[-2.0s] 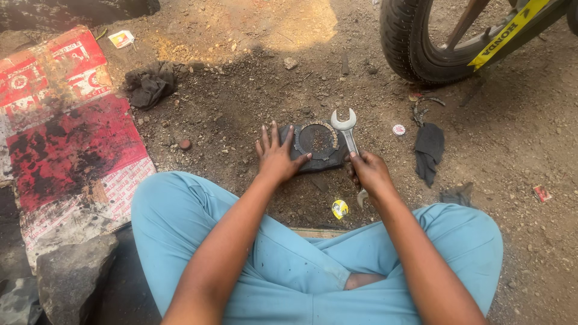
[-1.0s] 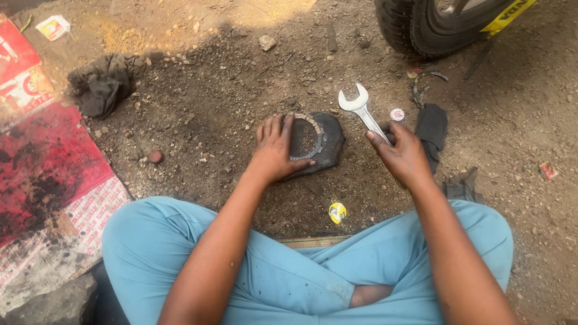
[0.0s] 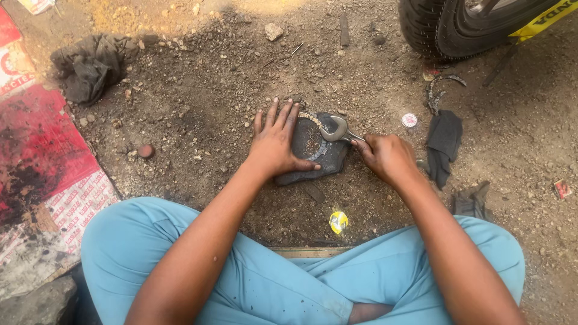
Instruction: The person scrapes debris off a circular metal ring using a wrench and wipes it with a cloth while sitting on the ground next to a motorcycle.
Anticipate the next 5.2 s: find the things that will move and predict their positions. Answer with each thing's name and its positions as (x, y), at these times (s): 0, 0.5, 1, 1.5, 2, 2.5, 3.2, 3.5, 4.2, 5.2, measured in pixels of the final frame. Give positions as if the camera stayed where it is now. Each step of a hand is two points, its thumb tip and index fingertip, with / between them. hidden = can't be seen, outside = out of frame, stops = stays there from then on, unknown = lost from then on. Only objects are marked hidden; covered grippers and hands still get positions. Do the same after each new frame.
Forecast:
silver open-end wrench: (368, 144) (383, 122) (367, 138) (378, 122) (368, 144) (378, 116) (383, 120) (381, 119) (387, 120) (391, 129)
left hand: (318, 174)/(293, 104) (316, 174)/(300, 108) (319, 169)/(302, 105) (316, 171)/(301, 108) (317, 171)/(301, 108) (316, 168)/(301, 105) (315, 174)/(302, 110) (315, 172)/(303, 109) (316, 173)/(305, 109) (319, 173)/(310, 110)
right hand: (357, 141)/(365, 147) (363, 125)/(367, 134) (353, 133)/(362, 141) (356, 126)/(370, 135) (348, 139)/(362, 149) (357, 119)/(370, 136) (357, 124)/(360, 128) (356, 122)/(364, 131) (358, 119)/(365, 128) (366, 130)/(365, 138)

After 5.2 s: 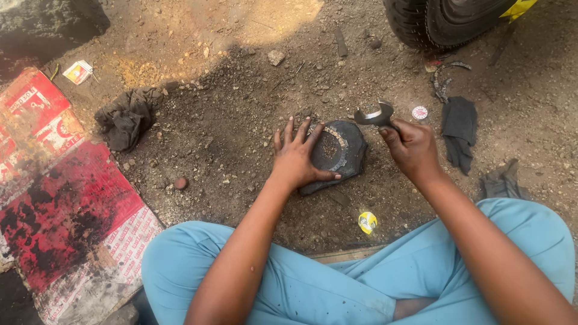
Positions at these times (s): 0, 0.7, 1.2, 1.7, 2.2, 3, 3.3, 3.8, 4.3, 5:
silver open-end wrench: (402, 132) (401, 142) (395, 140) (389, 158) (409, 135) (405, 149) (371, 170) (294, 200) (273, 180) (270, 168)
toothed circular metal ring: (326, 149) (330, 148) (325, 150) (325, 148) (324, 150) (321, 150) (321, 162) (321, 162) (330, 167) (328, 152)
left hand: (337, 184)/(320, 125) (338, 185)/(323, 124) (337, 186)/(321, 125) (337, 185)/(319, 124) (336, 186)/(320, 127) (339, 170)/(311, 114) (365, 208)/(358, 194) (290, 208)/(301, 216) (278, 186)/(273, 179) (273, 170)/(276, 164)
right hand: (377, 136)/(378, 144) (371, 143)/(386, 150) (373, 138)/(378, 142) (367, 154)/(381, 161) (384, 135)/(387, 152) (394, 138)/(390, 154) (383, 157)/(365, 163) (362, 217)/(366, 196) (362, 218)/(356, 206) (343, 192)/(348, 143)

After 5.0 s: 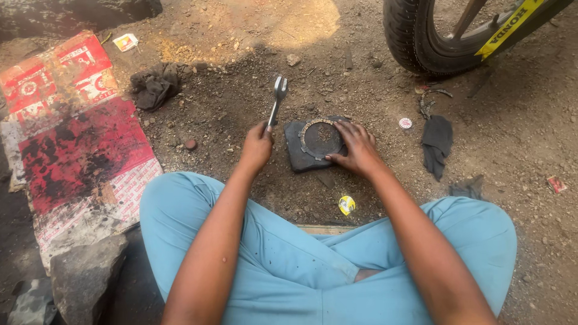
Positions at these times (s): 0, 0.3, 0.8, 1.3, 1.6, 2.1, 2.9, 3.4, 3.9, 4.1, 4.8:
silver open-end wrench: (270, 125) (268, 128) (267, 126) (270, 124) (264, 116) (267, 127) (268, 118) (266, 138) (278, 121) (266, 122) (270, 120)
left hand: (272, 126)/(276, 124) (267, 128)/(265, 133) (266, 125)/(266, 127) (270, 124)/(270, 126) (281, 113)/(267, 121) (286, 120)/(270, 127) (277, 118)/(270, 131) (276, 128)/(264, 139) (284, 121)/(284, 124) (274, 115)/(265, 133) (280, 118)/(270, 132)
right hand: (326, 161)/(337, 121) (325, 155)/(336, 117) (315, 152)/(336, 106) (317, 145)/(333, 110) (317, 146)/(334, 111) (317, 149)/(333, 114) (317, 147)/(333, 114) (318, 141)/(330, 112) (314, 152)/(331, 112) stops

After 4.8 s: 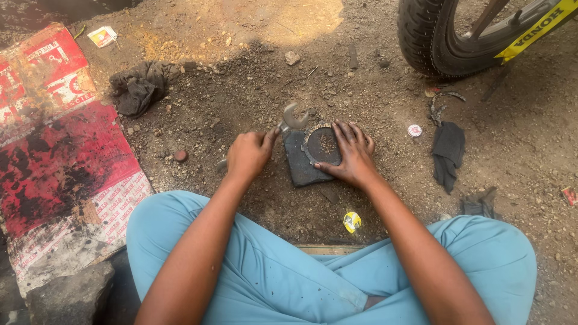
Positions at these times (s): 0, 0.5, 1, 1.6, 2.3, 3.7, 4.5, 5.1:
silver open-end wrench: (266, 138) (263, 152) (262, 154) (264, 152) (266, 142) (267, 155) (271, 145) (263, 158)
left hand: (277, 135)/(267, 150) (283, 143)/(269, 155) (285, 151)/(263, 163) (282, 144)/(265, 159) (282, 139)/(267, 157) (286, 145)/(270, 158) (288, 142)/(275, 155) (287, 151)/(268, 163)

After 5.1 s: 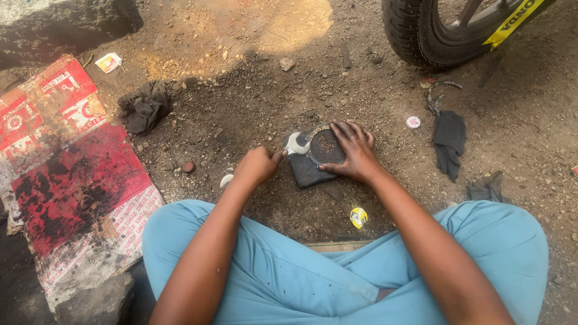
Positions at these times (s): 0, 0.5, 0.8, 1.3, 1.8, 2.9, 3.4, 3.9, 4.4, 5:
silver open-end wrench: (266, 161) (266, 145) (269, 129) (277, 120) (267, 129) (276, 123) (273, 122) (272, 136) (274, 115) (270, 112)
left hand: (287, 152)/(270, 165) (286, 135)/(275, 150) (285, 122)/(273, 143) (296, 117)/(275, 136) (286, 130)/(268, 137) (296, 128)/(279, 131) (289, 124)/(279, 131) (291, 135)/(279, 138) (292, 123)/(272, 129) (287, 112)/(275, 124)

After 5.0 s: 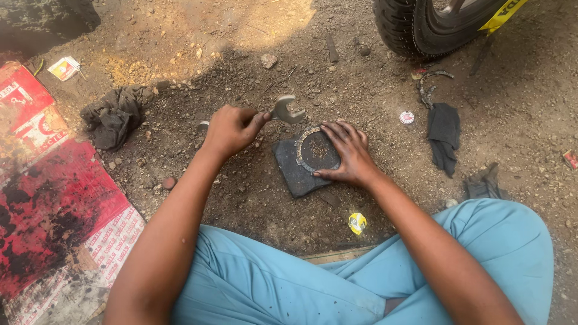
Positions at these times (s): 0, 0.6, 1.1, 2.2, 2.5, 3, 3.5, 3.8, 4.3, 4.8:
silver open-end wrench: (250, 119) (281, 141) (261, 176) (264, 179) (263, 186) (259, 181) (254, 181) (268, 170) (256, 150) (245, 140)
toothed circular metal ring: (318, 152) (313, 158) (318, 158) (317, 162) (318, 163) (318, 162) (317, 157) (314, 161) (311, 156) (314, 159)
left hand: (269, 119)/(257, 131) (293, 137)/(285, 148) (272, 171)/(266, 173) (273, 171)/(267, 175) (275, 177)/(267, 182) (268, 175)/(263, 179) (269, 174)/(259, 180) (284, 165)/(272, 172) (283, 151)/(259, 157) (268, 137)/(245, 153)
right hand: (316, 181)/(325, 126) (310, 186)/(323, 129) (310, 185)/(328, 129) (311, 189)/(325, 136) (311, 190)/(325, 137) (313, 187)/(322, 136) (306, 179)/(325, 132) (304, 181)/(325, 128) (301, 177)/(323, 127) (311, 186)/(321, 131)

